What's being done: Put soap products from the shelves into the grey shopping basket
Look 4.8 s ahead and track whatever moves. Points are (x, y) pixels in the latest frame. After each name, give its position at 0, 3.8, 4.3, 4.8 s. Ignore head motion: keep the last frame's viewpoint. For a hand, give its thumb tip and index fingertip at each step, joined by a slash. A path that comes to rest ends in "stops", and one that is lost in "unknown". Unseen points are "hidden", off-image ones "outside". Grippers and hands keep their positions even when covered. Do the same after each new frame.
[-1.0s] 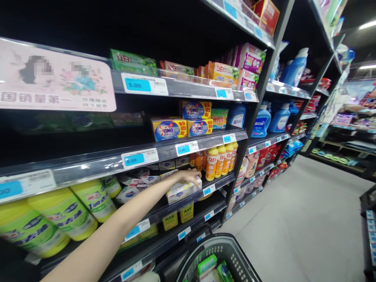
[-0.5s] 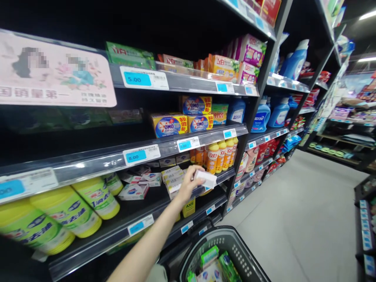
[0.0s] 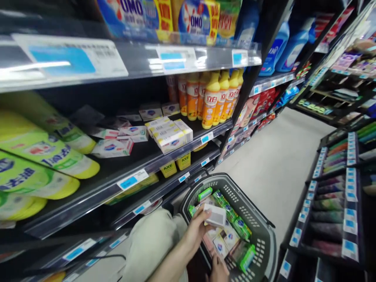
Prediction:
white and yellow soap box: (215, 215) (180, 198) outside outside

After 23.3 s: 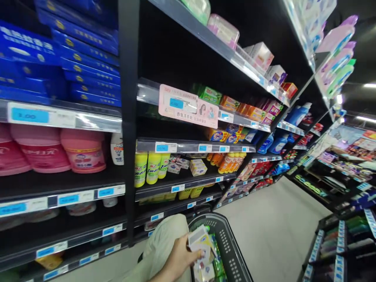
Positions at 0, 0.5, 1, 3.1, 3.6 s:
white and yellow soap box: (200, 243) outside (215, 275) (213, 266) (213, 266)
left hand: (202, 250)/(201, 242) (192, 259)/(195, 253) (189, 222)/(184, 220) (192, 222)/(187, 218) (192, 222)/(188, 218)

